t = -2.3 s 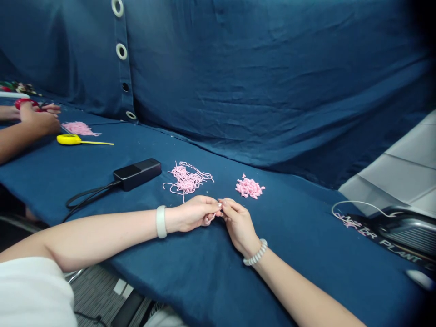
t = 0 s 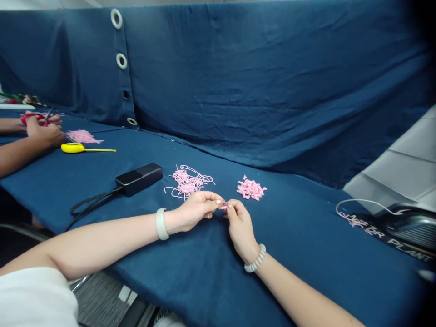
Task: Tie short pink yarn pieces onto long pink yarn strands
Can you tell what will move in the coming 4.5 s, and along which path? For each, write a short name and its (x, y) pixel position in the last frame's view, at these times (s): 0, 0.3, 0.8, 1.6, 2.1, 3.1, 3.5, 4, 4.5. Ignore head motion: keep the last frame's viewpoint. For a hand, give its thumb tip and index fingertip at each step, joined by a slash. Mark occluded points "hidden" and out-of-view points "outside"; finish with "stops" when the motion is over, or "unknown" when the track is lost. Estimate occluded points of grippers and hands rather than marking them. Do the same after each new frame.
small knotted pink yarn bundle: (224, 205) (225, 208) (223, 217) (224, 212) (222, 205) (223, 205) (224, 208) stops
left hand: (226, 204)/(224, 207) (228, 207)/(225, 213) (228, 223)/(224, 223) (228, 211)/(222, 213) (224, 205)/(218, 206) (226, 204)/(218, 205) (227, 209)/(219, 208) (227, 205)/(219, 206) (227, 207)/(215, 199)
right hand: (229, 202)/(226, 207) (230, 203)/(228, 211) (221, 211)/(219, 218) (223, 206)/(224, 217) (228, 205)/(226, 211) (235, 204)/(228, 201) (229, 209)/(223, 213) (222, 215)/(218, 206) (218, 212)/(214, 207)

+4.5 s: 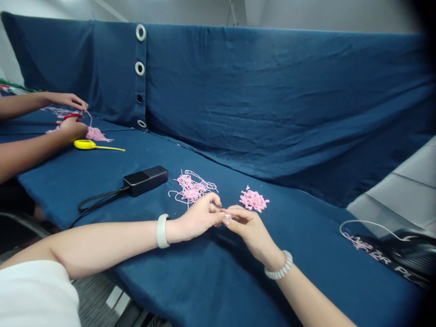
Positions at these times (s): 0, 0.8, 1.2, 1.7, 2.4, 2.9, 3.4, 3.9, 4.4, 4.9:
small knotted pink yarn bundle: (227, 217) (226, 210) (227, 212) (230, 220) (226, 209) (227, 213) (231, 221) (231, 225) (227, 219) (229, 220)
left hand: (233, 216)/(220, 206) (231, 210)/(222, 208) (233, 214)/(224, 210) (236, 221)/(224, 215) (231, 212)/(221, 210) (230, 211)/(222, 210) (234, 225)/(230, 228) (235, 225)/(229, 225) (231, 219)/(225, 220) (232, 220)/(223, 221)
right hand: (223, 220)/(219, 214) (222, 217)/(221, 225) (229, 213)/(225, 215) (230, 212)/(229, 220) (226, 216)/(222, 225) (234, 210)/(231, 226) (232, 216)/(232, 226) (237, 209)/(229, 225) (228, 215)/(226, 224) (229, 213)/(227, 224)

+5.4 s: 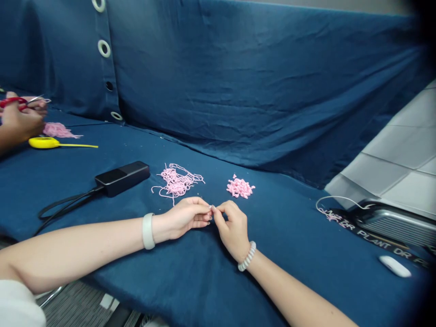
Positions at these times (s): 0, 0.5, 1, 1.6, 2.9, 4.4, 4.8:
small knotted pink yarn bundle: (212, 210) (209, 209) (210, 213) (209, 213) (211, 210) (214, 200) (214, 201)
left hand: (214, 209)/(209, 210) (213, 209)/(207, 209) (213, 211)/(207, 212) (213, 212)/(208, 215) (207, 197)/(204, 194) (216, 203)/(218, 203) (214, 201)/(213, 203)
right hand: (215, 209)/(214, 218) (216, 214)/(211, 215) (211, 216)/(205, 212) (210, 217)/(204, 213) (216, 210)/(213, 214) (215, 201)/(211, 204) (214, 201)/(211, 204)

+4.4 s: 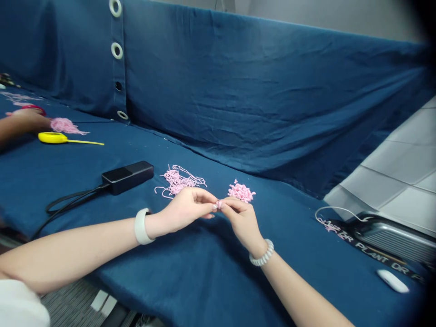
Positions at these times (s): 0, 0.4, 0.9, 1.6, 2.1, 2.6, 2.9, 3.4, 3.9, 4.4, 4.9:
long pink yarn strand: hidden hidden hidden hidden hidden (185, 207) (183, 207) (205, 200) (227, 190) (225, 213) (229, 190)
left hand: (220, 207)/(222, 207) (218, 205)/(217, 207) (213, 202)/(213, 202) (218, 208)/(214, 214) (212, 202)/(212, 201) (192, 190)/(192, 191) (177, 202)/(178, 203) (207, 198)/(205, 197) (209, 192)/(204, 201) (217, 196)/(217, 187) (214, 199)/(216, 208)
right hand: (219, 205)/(215, 208) (218, 205)/(215, 208) (219, 203)/(218, 210) (216, 209)/(211, 208) (244, 193)/(247, 186) (240, 194)/(241, 182) (196, 210)/(197, 201) (206, 199)/(204, 206) (274, 173)/(273, 178) (220, 187)/(217, 176) (243, 177)/(245, 169)

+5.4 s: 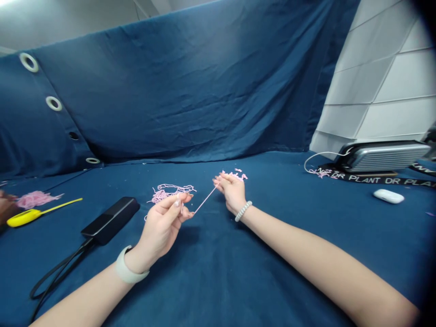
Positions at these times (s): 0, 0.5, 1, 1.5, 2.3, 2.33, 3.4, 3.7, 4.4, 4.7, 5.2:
long pink yarn strand: (204, 202) (201, 203) (202, 205) (190, 227) (187, 243) (188, 244) (186, 211) (191, 227) (209, 239) (207, 244) (200, 246)
left hand: (183, 202)/(186, 196) (177, 194)/(179, 185) (189, 200)/(187, 195) (184, 199)/(185, 197) (185, 210)/(187, 204) (184, 211)/(186, 205) (170, 193)/(168, 199) (184, 201)/(184, 206) (213, 232)/(210, 233) (211, 231)/(209, 239) (205, 231)/(200, 241)
right hand: (217, 180)/(218, 175) (227, 168)/(232, 161) (231, 157)/(232, 159) (185, 194)/(182, 185) (176, 206)/(181, 190) (176, 207)/(181, 190) (183, 211)/(190, 223) (196, 226)/(202, 234) (209, 231)/(219, 235) (210, 231)/(218, 241) (208, 226)/(210, 235)

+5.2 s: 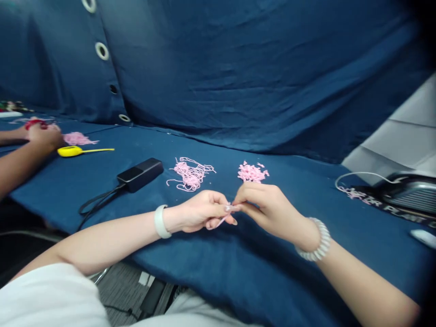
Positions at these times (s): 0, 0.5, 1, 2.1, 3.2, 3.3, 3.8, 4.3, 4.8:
long pink yarn strand: (225, 217) (222, 220) (223, 220) (234, 190) (230, 195) (228, 191) (228, 191) (229, 201) (227, 206)
left hand: (235, 206)/(224, 213) (235, 211)/(225, 216) (236, 208)/(229, 219) (228, 199)/(227, 203) (228, 195)/(230, 194) (227, 194)/(228, 191) (227, 193)/(220, 191) (232, 205)/(228, 206) (231, 206)/(225, 206)
right hand: (238, 202)/(236, 211) (235, 210)/(231, 214) (232, 208)/(229, 214) (248, 180)/(248, 191) (230, 195)/(231, 205) (229, 195)/(231, 204) (236, 191)/(236, 200) (232, 197)/(230, 203) (232, 192)/(229, 207)

